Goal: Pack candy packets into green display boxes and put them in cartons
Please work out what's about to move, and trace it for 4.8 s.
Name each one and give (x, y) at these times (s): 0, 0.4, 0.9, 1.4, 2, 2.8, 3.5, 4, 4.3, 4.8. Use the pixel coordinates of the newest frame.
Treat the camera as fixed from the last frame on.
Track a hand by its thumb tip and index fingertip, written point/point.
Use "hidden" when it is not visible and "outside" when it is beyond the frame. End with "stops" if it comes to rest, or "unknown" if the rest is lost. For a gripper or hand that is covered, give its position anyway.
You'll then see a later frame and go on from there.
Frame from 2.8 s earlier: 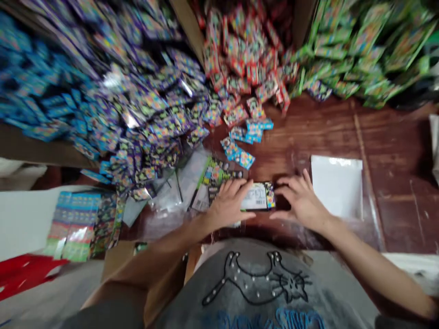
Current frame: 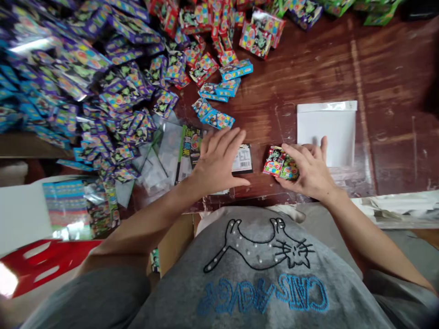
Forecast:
green and black display sleeve: (230, 159) (227, 163) (236, 167) (258, 169) (259, 168) (275, 174) (287, 174) (288, 178) (283, 181) (243, 132)
white sticker sheet: (327, 133) (327, 133) (327, 133) (327, 133) (327, 133) (327, 133) (335, 122) (330, 126) stops
green candy packet: (289, 166) (271, 168) (262, 166) hidden hidden hidden hidden hidden hidden hidden
red candy packet: (274, 161) (256, 164) hidden hidden hidden hidden hidden hidden hidden hidden
left hand: (248, 180)/(249, 131) (234, 180)/(237, 148) (244, 183)/(246, 152) (258, 152)/(257, 128) (254, 140)/(254, 131) (288, 146)/(285, 146) (307, 148)/(306, 150) (301, 155)/(303, 152) (294, 158)/(296, 155) (208, 139)/(191, 116)
right hand: (274, 177)/(280, 141) (259, 179)/(252, 150) (265, 181)/(258, 154) (279, 148)/(274, 140) (279, 151)/(277, 137) (319, 132)/(310, 133) (358, 86)/(359, 89) (317, 158)/(297, 126) (300, 159)/(305, 106) (298, 167)/(349, 119)

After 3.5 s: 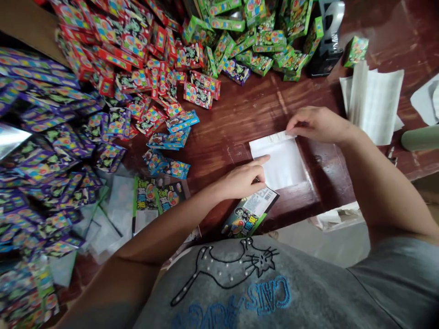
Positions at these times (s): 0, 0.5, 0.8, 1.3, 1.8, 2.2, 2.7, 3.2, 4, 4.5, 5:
green and black display sleeve: (250, 212) (248, 218) (243, 224) (196, 187) (214, 224) (214, 233) (213, 235) (216, 242) (165, 250) outside (107, 260)
left hand: (262, 184)/(262, 187) (254, 198)/(255, 195) (247, 205)/(249, 200) (149, 216)/(131, 192) (199, 227)/(187, 200) (190, 220)/(190, 215) (194, 213)/(195, 213) (204, 226)/(204, 220) (128, 262)/(167, 232) outside (94, 255)/(87, 245)
right hand: (288, 132)/(291, 132) (263, 205)/(244, 174) (252, 206)/(243, 162) (247, 219)/(276, 176) (222, 214)/(236, 182) (219, 215)/(226, 177) (208, 218)/(219, 170) (206, 236)/(218, 226) unknown

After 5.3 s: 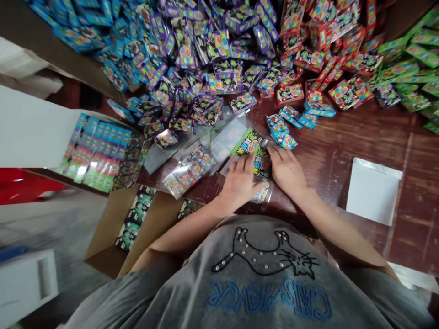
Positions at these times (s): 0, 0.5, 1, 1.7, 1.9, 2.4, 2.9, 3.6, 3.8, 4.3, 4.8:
green and black display sleeve: (261, 169) (259, 191) (261, 199) (270, 199) (265, 174) (269, 177) stops
blue candy packet: (285, 140) (285, 140) (285, 140) (285, 140) (285, 140) (288, 139) (308, 149) (295, 170) stops
purple candy packet: hidden hidden hidden hidden hidden hidden (278, 131) (307, 171) (309, 176) stops
red candy packet: (343, 95) (343, 95) (343, 95) (343, 95) (343, 95) (343, 95) (343, 95) (343, 95) (343, 95) (355, 94) (363, 159)
blue candy packet: (276, 123) (276, 123) (276, 123) (276, 123) (276, 123) (276, 123) (276, 123) (290, 143) (289, 141) (285, 137) (285, 137)
left hand: (262, 179)/(256, 154) (269, 197)/(263, 170) unknown
right hand: (272, 160)/(266, 148) (269, 178)/(266, 165) (270, 190)/(265, 177) (290, 203)/(288, 195) (276, 175)/(281, 165) (277, 146)/(284, 132) (317, 168)/(308, 159) (309, 188)/(303, 182) (363, 131)/(367, 119) outside (438, 165)/(434, 148)

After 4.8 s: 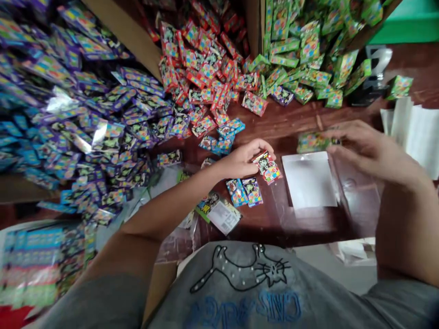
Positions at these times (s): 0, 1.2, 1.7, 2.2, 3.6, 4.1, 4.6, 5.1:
green and black display sleeve: (216, 211) (204, 229) (200, 229) (203, 228) (210, 222) (213, 218) (214, 222) (216, 218)
blue candy packet: (237, 192) (237, 192) (232, 198) (231, 222) hidden hidden hidden hidden
purple candy packet: (252, 191) (252, 191) (247, 205) hidden (235, 213) hidden hidden hidden
red candy packet: (268, 168) (266, 200) (260, 202) (254, 204) (254, 204) (257, 201) (238, 226) (240, 221)
green candy packet: (313, 142) hidden (280, 196) (280, 196) (280, 196) (269, 208) (257, 220) (255, 213)
left hand: (259, 168)/(272, 155) (217, 244)/(217, 213) (213, 242)/(204, 214) (215, 242)/(207, 212) (221, 235)/(212, 206) (225, 232)/(217, 202) (225, 237)/(220, 205) (228, 232)/(225, 202)
right hand: (328, 147)/(321, 133) (258, 209)/(255, 176) (228, 213)/(231, 185) (234, 237)/(217, 216) (233, 237)/(227, 211) (267, 214)/(258, 185) (252, 231)/(234, 212) (263, 225)/(249, 199)

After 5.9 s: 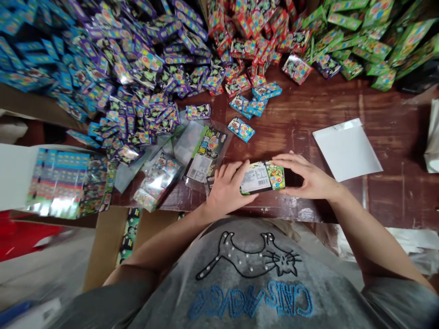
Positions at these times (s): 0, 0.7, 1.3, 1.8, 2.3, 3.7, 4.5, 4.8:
green and black display sleeve: (246, 179) (264, 191) (267, 192) (271, 195) (284, 196) (288, 197) (278, 194) (253, 148)
white sticker sheet: (347, 150) (347, 150) (347, 150) (347, 150) (347, 150) (326, 157) stops
left hand: (254, 192)/(251, 161) (264, 180)/(262, 161) (263, 165)/(264, 158) (274, 168)/(272, 169) (291, 176)/(289, 176) (306, 175)/(306, 174) (289, 178)/(285, 171) (232, 140)/(227, 125)
right hand: (281, 191)/(271, 160) (278, 172)/(276, 166) (284, 180)/(285, 172) (288, 174)/(289, 175) (340, 127)/(332, 117) (388, 124)/(391, 126) (292, 174)/(294, 145) (301, 173)/(339, 139)

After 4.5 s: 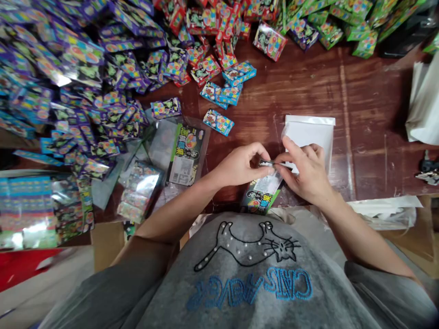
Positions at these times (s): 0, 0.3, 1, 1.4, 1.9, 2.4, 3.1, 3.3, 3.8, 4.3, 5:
green and black display sleeve: (263, 189) (226, 146) (229, 194) (230, 198) (235, 201) (235, 206) (232, 209) (189, 188) (88, 203) (110, 182) (137, 195)
green and black display sleeve: (185, 154) (185, 154) (185, 154) (185, 154) (185, 154) (185, 154) (185, 154) (185, 154) (185, 154) (190, 156) (198, 163)
left hand: (273, 171)/(268, 163) (205, 140)/(198, 122) (227, 182)/(223, 163) (226, 175)/(223, 164) (234, 174)/(235, 173) (238, 186)/(236, 181) (231, 184)/(236, 182) (217, 203)/(189, 167) (114, 201)/(107, 183) (142, 172)/(132, 163) (197, 165)/(205, 159)
right hand: (276, 167)/(273, 136) (283, 166)/(318, 125) (248, 175)/(261, 139) (247, 173)/(264, 132) (250, 176)/(263, 133) (256, 187)/(254, 152) (245, 186)/(240, 182) (205, 165)/(206, 159) (186, 152)/(187, 135) (192, 165)/(190, 124) (204, 152)/(208, 137)

